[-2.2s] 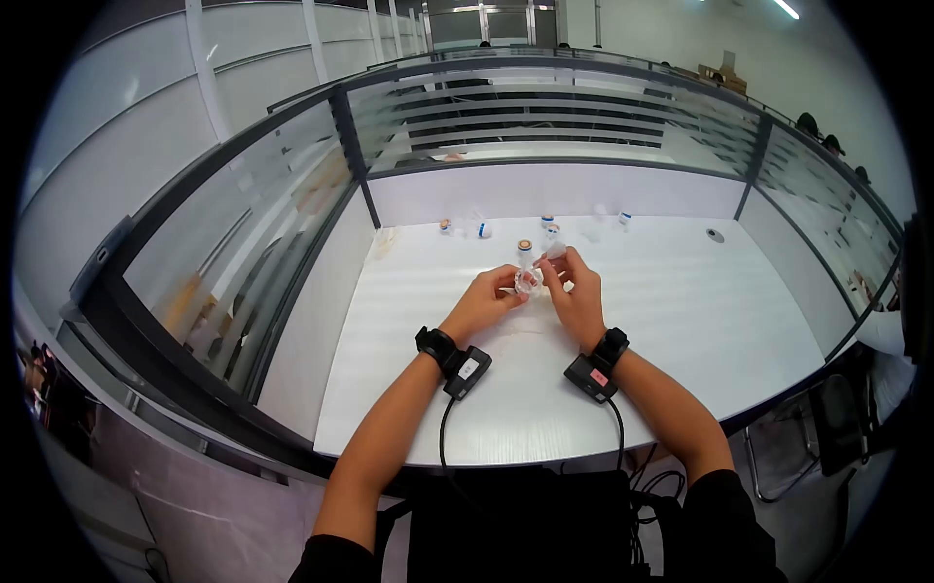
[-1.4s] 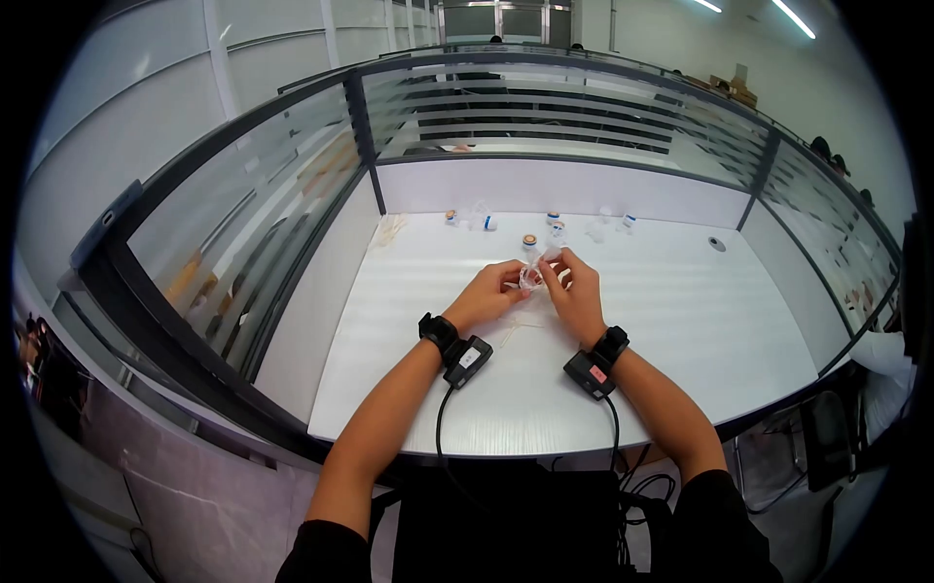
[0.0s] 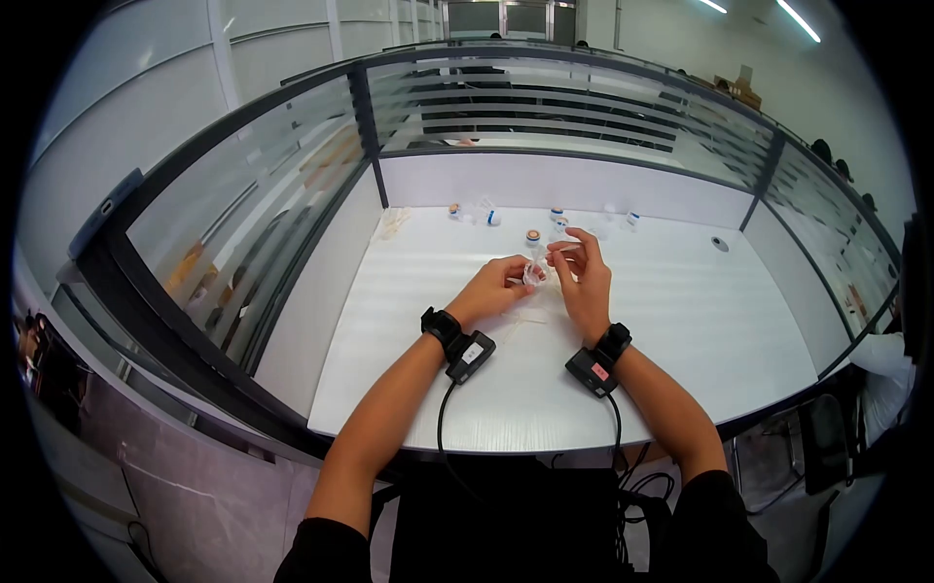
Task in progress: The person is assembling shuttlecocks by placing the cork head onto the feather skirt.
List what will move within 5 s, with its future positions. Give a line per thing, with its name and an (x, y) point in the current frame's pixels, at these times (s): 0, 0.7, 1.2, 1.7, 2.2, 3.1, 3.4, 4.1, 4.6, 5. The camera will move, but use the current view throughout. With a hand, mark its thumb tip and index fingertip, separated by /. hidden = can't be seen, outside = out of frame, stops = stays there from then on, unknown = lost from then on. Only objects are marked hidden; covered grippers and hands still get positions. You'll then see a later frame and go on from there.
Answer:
right hand: (557, 256)/(565, 231) (559, 256)/(557, 244) (557, 257)/(558, 245) (555, 258)/(557, 245) (552, 261)/(558, 246) (553, 259)/(556, 243) (553, 259)/(557, 241) (549, 260)/(555, 246) stops

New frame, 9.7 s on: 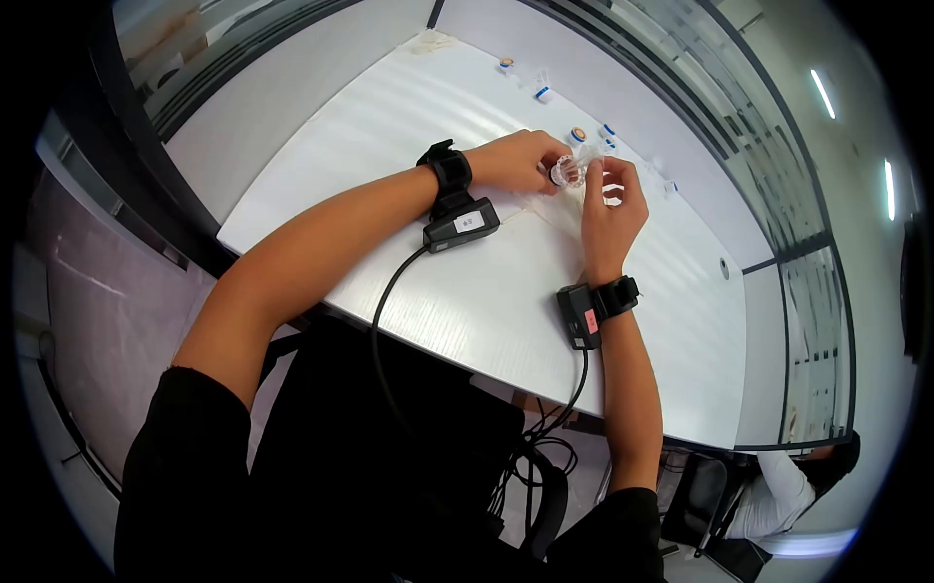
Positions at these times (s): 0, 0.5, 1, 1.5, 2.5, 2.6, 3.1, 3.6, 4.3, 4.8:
white plastic shuttlecock frame with blue-banded head: (566, 172) (569, 172) (568, 165) (556, 141) (555, 140) (557, 139) (556, 140) (555, 139) (560, 142) (561, 147)
white feather: (591, 156) (596, 158) (595, 174) (559, 184) (551, 180) (550, 177) (564, 180) (576, 176) (587, 170) (582, 169)
left hand: (553, 193)/(566, 182) (553, 193)/(569, 180) (557, 186)/(568, 173) (558, 162)/(554, 149) (559, 162)/(546, 146) (559, 162)/(546, 143) (560, 162)/(548, 144) (561, 161)/(548, 148) (567, 160)/(559, 151) (584, 174)/(572, 171)
right hand: (593, 164)/(597, 164) (596, 161)/(596, 161) (591, 175)/(593, 163) (549, 186)/(559, 169) (555, 186)/(559, 182) (557, 184)/(560, 179) (580, 169)/(578, 171) (592, 168)/(594, 165) (604, 171)/(605, 168) (596, 172)/(599, 168)

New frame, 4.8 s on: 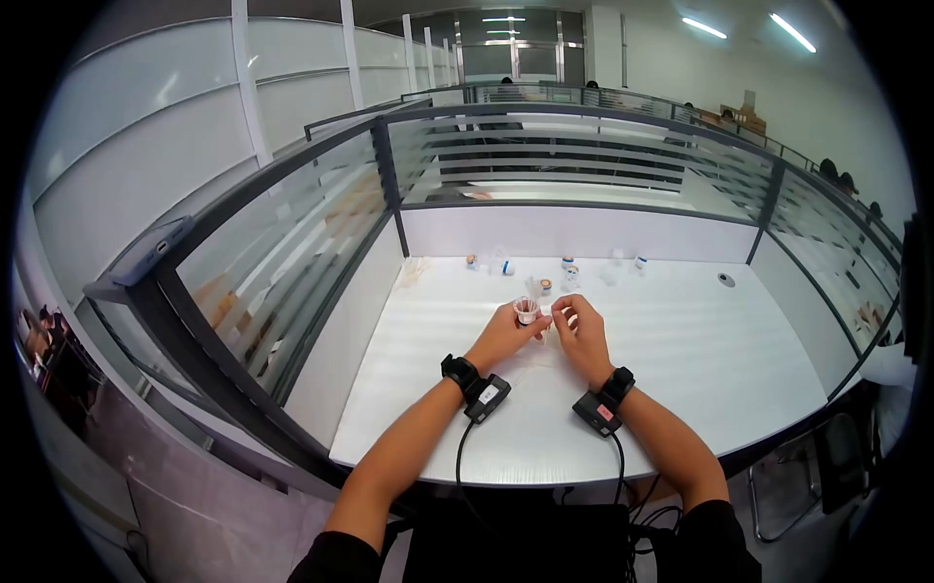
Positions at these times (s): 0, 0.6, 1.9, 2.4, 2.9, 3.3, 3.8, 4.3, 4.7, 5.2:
right hand: (556, 312)/(558, 307) (555, 314)/(557, 308) (553, 314)/(554, 313) (553, 314)/(556, 313) (552, 318)/(554, 316) (549, 320)/(552, 317) (551, 319)/(552, 313) (549, 324)/(554, 321) (548, 326)/(560, 327) (547, 330)/(558, 332)

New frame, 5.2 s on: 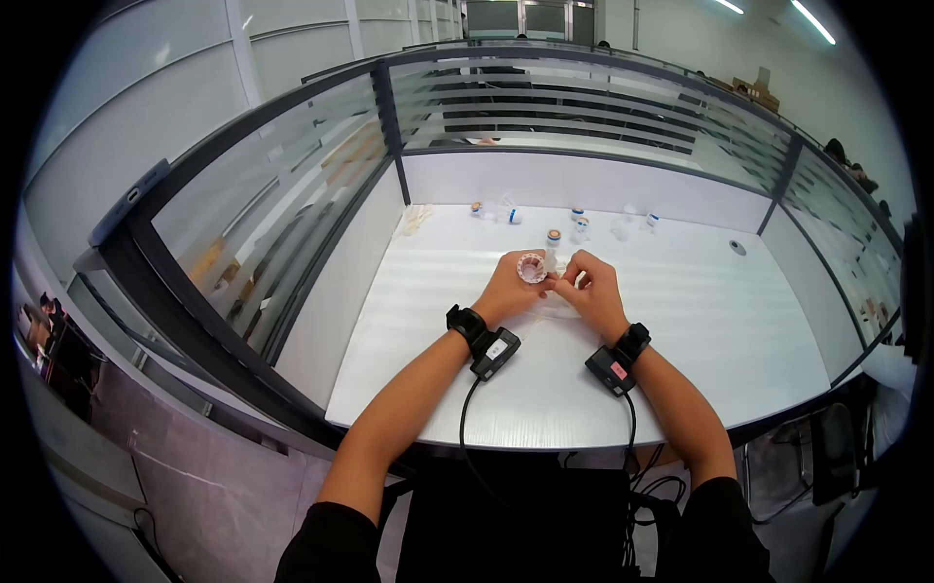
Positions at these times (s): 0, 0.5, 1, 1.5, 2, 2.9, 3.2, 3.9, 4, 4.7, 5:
right hand: (558, 281)/(570, 284) (561, 272)/(566, 270) (559, 269)/(563, 268) (556, 270)/(557, 267) (556, 271)/(560, 266) (557, 273)/(563, 268) (557, 271)/(563, 267) (563, 270)/(566, 266) (562, 270)/(566, 267) (557, 279)/(566, 274) (553, 280)/(568, 278)

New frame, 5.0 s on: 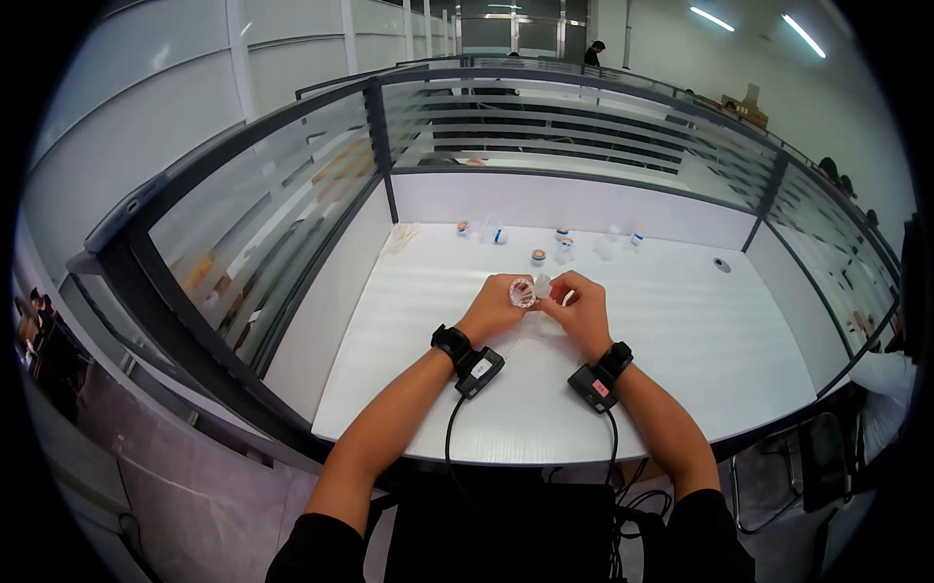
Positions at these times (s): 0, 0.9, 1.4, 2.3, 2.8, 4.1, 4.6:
white plastic shuttlecock frame with blue-banded head: (522, 293) (516, 286) (517, 284) (519, 288) (521, 293) (509, 277) (510, 278)
right hand: (537, 300)/(551, 298) (545, 295)/(547, 294) (540, 296)/(549, 292) (540, 295)/(547, 297) (541, 298)/(551, 303) (542, 295)/(543, 275) (539, 292)/(541, 276)

